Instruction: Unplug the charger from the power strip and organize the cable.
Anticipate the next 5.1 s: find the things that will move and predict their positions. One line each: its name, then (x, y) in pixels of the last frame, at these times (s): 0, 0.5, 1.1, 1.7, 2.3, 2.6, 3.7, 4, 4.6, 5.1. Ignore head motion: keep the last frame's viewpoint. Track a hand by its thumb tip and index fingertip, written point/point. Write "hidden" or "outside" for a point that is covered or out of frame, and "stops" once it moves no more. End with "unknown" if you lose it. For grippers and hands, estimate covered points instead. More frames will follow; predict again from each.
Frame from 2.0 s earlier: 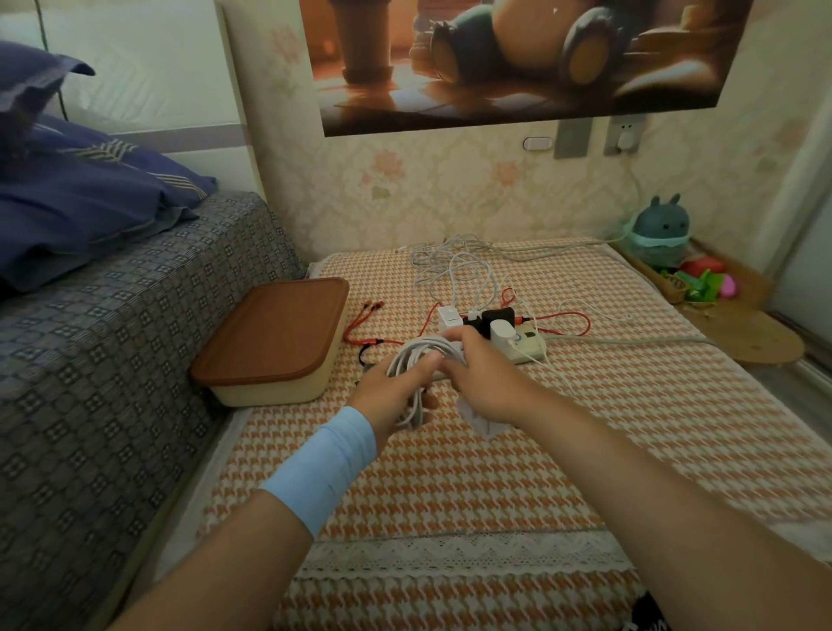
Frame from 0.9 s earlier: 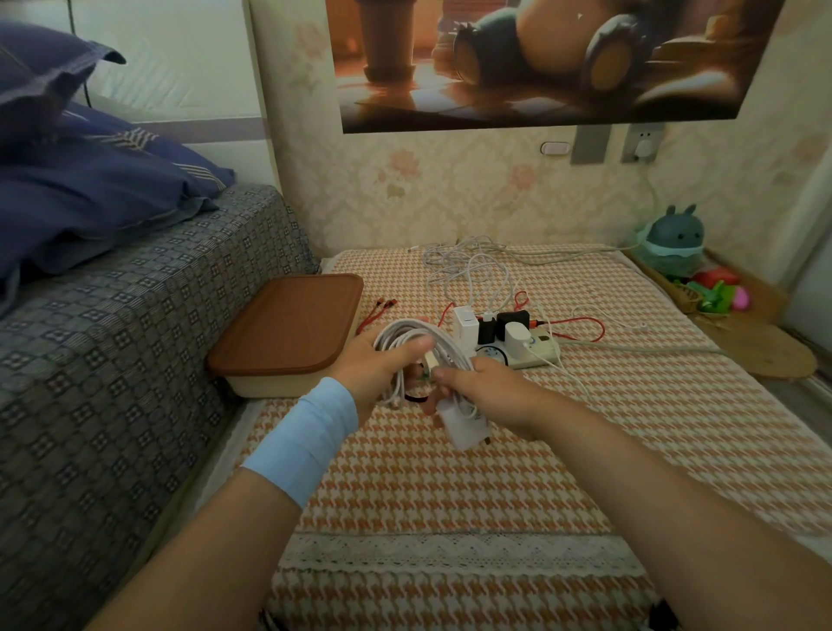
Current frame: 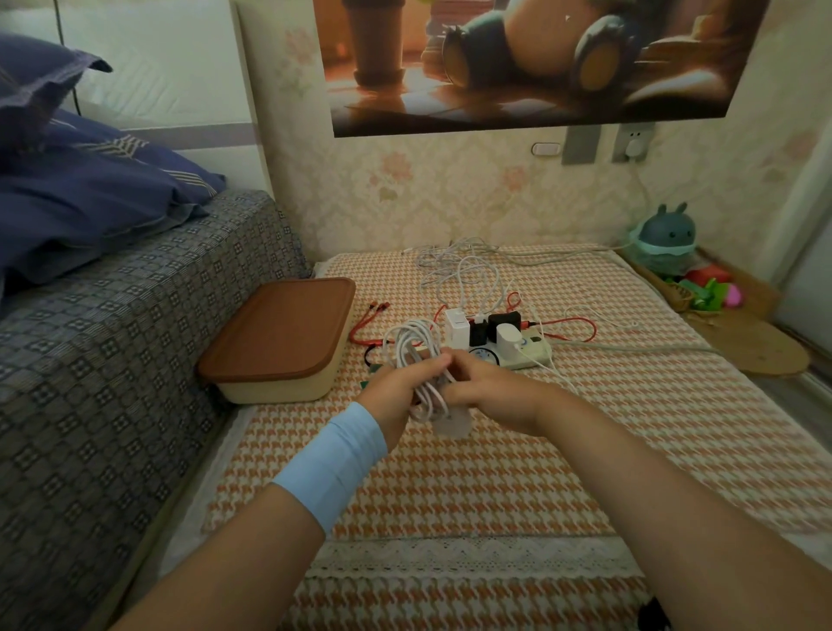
white 90W charger with coiled cable: (426, 377) (430, 422) (457, 442) (450, 448) (457, 443) (404, 400) (428, 414) (426, 419) (415, 393) (415, 421)
black velcro cable tie: (486, 351) hidden hidden hidden hidden (462, 383) (402, 369) (404, 370) (409, 361) (418, 400)
left hand: (447, 357)/(451, 362) (458, 405)/(461, 408) (484, 423)/(472, 393) (475, 427)/(474, 440) (481, 429)/(463, 421) (425, 390)/(418, 393) (437, 384)/(441, 393) (445, 396)/(431, 405) (393, 326)/(411, 344) (428, 348)/(428, 398)
right hand: (424, 400)/(420, 363) (419, 346)/(406, 328) (434, 349)/(445, 374) (428, 360)/(450, 386) (427, 349)/(464, 368) (478, 342)/(469, 349) (411, 369)/(410, 370) (412, 371)/(442, 383) (417, 361)/(442, 370) (435, 389)/(453, 405)

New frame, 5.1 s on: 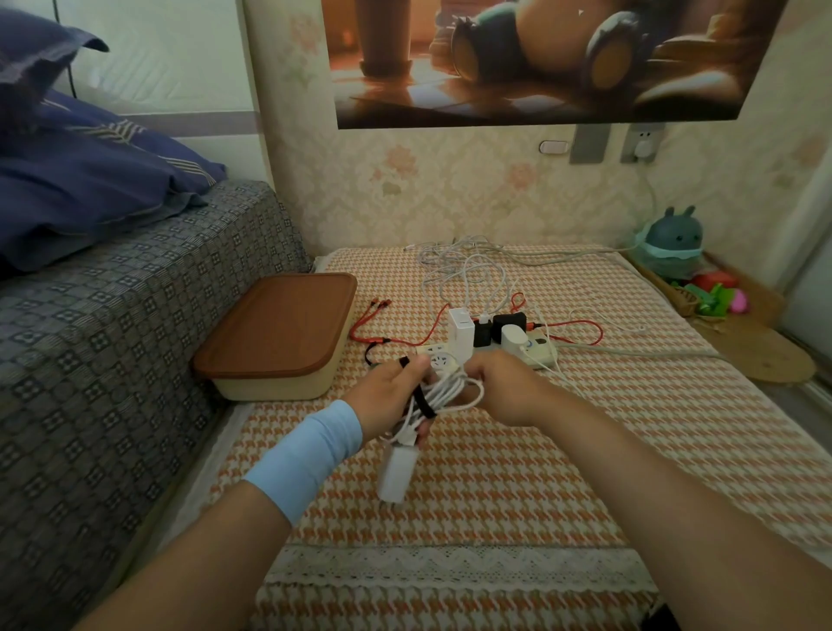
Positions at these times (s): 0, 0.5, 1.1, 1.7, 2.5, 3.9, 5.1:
white 90W charger with coiled cable: (419, 424) (429, 436) (433, 445) (411, 466) (409, 459) (399, 438) (400, 416)
black velcro cable tie: (422, 402) (434, 422) (442, 426) (431, 425) (425, 410) (400, 388) (415, 388)
left hand: (434, 349)/(433, 401) (456, 388)/(458, 399) (437, 376)/(442, 399) (408, 397)/(415, 416) (421, 406)/(421, 419) (397, 366)/(389, 387) (409, 370)/(411, 380)
right hand: (439, 391)/(457, 408) (459, 363)/(444, 390) (451, 390)/(451, 376) (427, 389)/(425, 398) (424, 413)/(420, 413) (413, 414)/(406, 408) (422, 373)/(438, 385)

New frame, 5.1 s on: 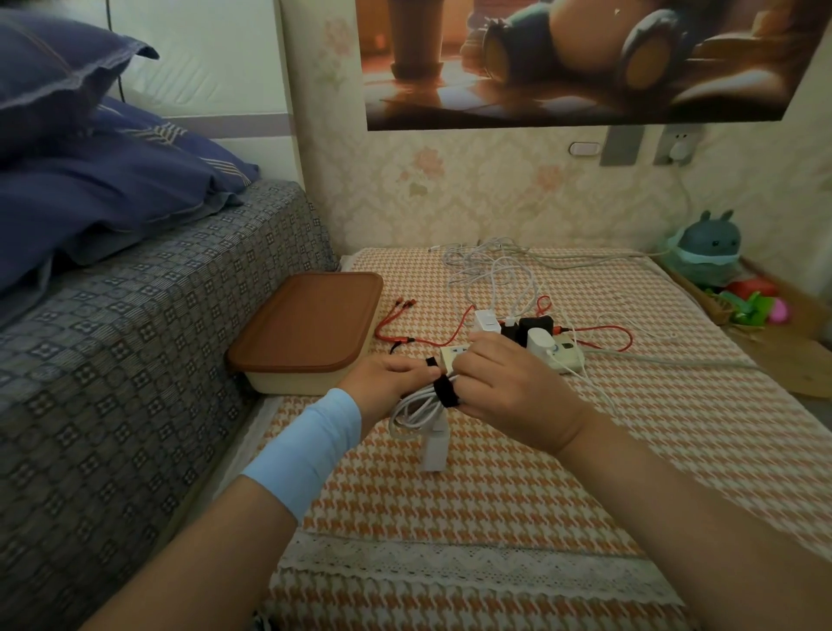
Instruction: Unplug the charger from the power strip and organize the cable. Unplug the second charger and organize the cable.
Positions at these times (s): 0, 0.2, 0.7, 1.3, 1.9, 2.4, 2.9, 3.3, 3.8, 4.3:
white 90W charger with coiled cable: (428, 415) (426, 416) (430, 413) (461, 423) (461, 419) (452, 388) (419, 411) (415, 444) (367, 444) (314, 449)
black velcro cable tie: (443, 388) (444, 391) (451, 383) (491, 399) (490, 395) (463, 363) (393, 381) (372, 433) hidden hidden
left hand: (437, 370)/(439, 380) (439, 376)/(446, 388) (442, 367)/(442, 373) (479, 384)/(481, 383) (475, 376)/(475, 383) (451, 356)/(447, 346) (389, 380)/(373, 370) (370, 415)/(375, 371) (346, 446)/(353, 427) (326, 405)/(348, 384)
right hand: (451, 373)/(466, 386) (452, 369)/(464, 384) (461, 406)/(465, 386) (484, 372)/(484, 372) (482, 368)/(481, 369) (466, 364)/(472, 339) (436, 428)/(416, 422) (446, 426)/(429, 413) (388, 458)/(386, 418) (342, 430)/(340, 404)

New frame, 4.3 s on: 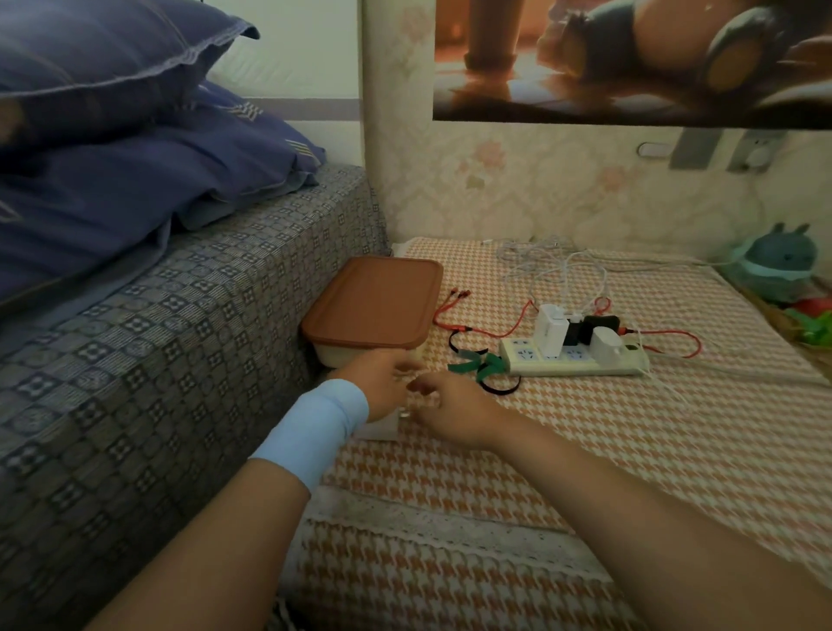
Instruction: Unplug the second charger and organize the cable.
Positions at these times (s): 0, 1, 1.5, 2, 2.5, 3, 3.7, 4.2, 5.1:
white 90W charger with coiled cable: (382, 423) (322, 420) stops
white GaN charger with cable: (550, 329) (550, 328) (552, 323) (548, 312) (555, 314) (545, 453) (547, 480) (553, 482) (556, 484)
left hand: (401, 381)/(420, 364) (574, 334)/(553, 298) (568, 322)/(549, 296) (564, 301)/(549, 292) (583, 292)/(561, 278) (608, 442)/(572, 415) (554, 343)/(530, 329) (570, 366)/(580, 375) (575, 402)/(589, 387)
right hand: (415, 407)/(410, 382) (573, 329)/(556, 315) (568, 328)/(559, 318) (570, 337)/(556, 325) (587, 320)/(566, 293) (574, 337)/(561, 343) (563, 420)/(535, 412) (576, 335)/(563, 326) (568, 334)/(546, 347)

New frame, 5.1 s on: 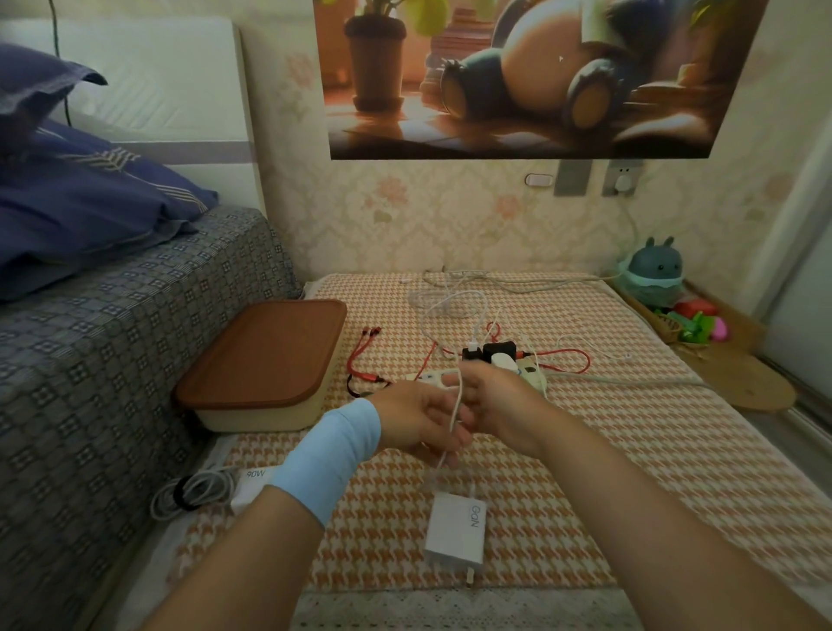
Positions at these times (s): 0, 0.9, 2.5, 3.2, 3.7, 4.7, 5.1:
red multi-head charging cable: (373, 377) (373, 377) (386, 316) (375, 363) (398, 307) (360, 342) (371, 377)
left hand: (459, 443)/(472, 424) (417, 424)/(415, 453) (339, 396)/(341, 407) (356, 381)/(366, 401) (341, 363)/(352, 370) (328, 343)/(309, 370) (347, 386)/(343, 406)
right hand: (452, 370)/(435, 385) (451, 388)/(441, 360) (421, 294)/(419, 284) (398, 344)/(384, 331) (421, 294)/(417, 313) (415, 350)/(397, 359) (411, 364)/(378, 359)

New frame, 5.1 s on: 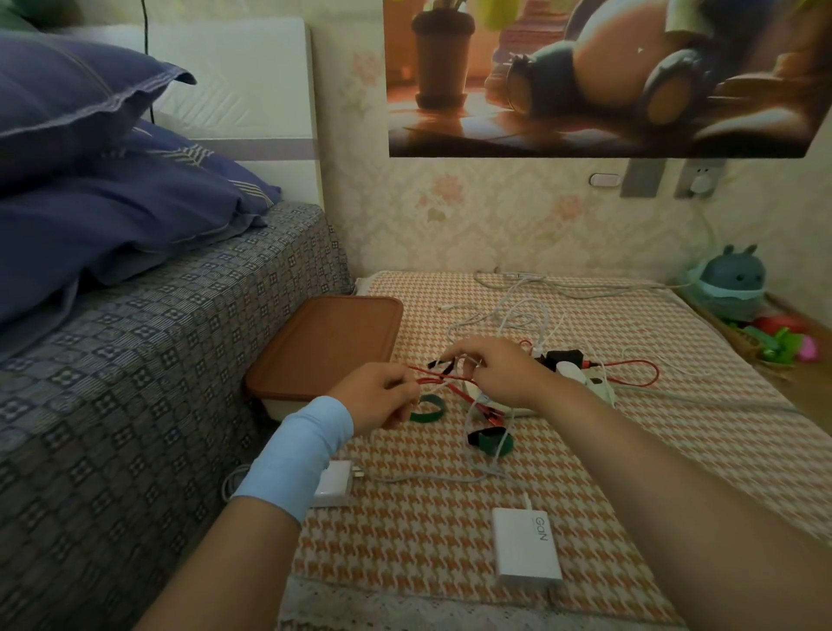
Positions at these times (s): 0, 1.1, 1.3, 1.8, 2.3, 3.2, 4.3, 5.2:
white GaN charger with cable: (525, 546) (525, 546) (525, 546) (525, 546) (704, 547) (747, 515) stops
red multi-head charging cable: (445, 380) (453, 349) (453, 369) (479, 389) (465, 381) (465, 381) (407, 378) (439, 401)
green velcro strap: (428, 410) (428, 410) (428, 410) (428, 410) (428, 410) (428, 410) (415, 419) (408, 383)
black velcro cable tie: (486, 435) (486, 435) (486, 435) hidden hidden (492, 428) (431, 398) (478, 370)
left hand: (415, 387)/(412, 407) (447, 371)/(457, 340) (444, 331)/(451, 340) (469, 389)/(472, 394) (512, 442)/(545, 447) (411, 393)/(428, 401) (406, 412)/(386, 435) (395, 365)/(387, 385)
right hand: (476, 367)/(442, 360) (461, 355)/(448, 352) (479, 345)/(478, 325) (480, 441)/(534, 454) (643, 537)/(618, 475) (483, 436)/(473, 431) (445, 399)/(431, 387) (488, 367)/(488, 382)

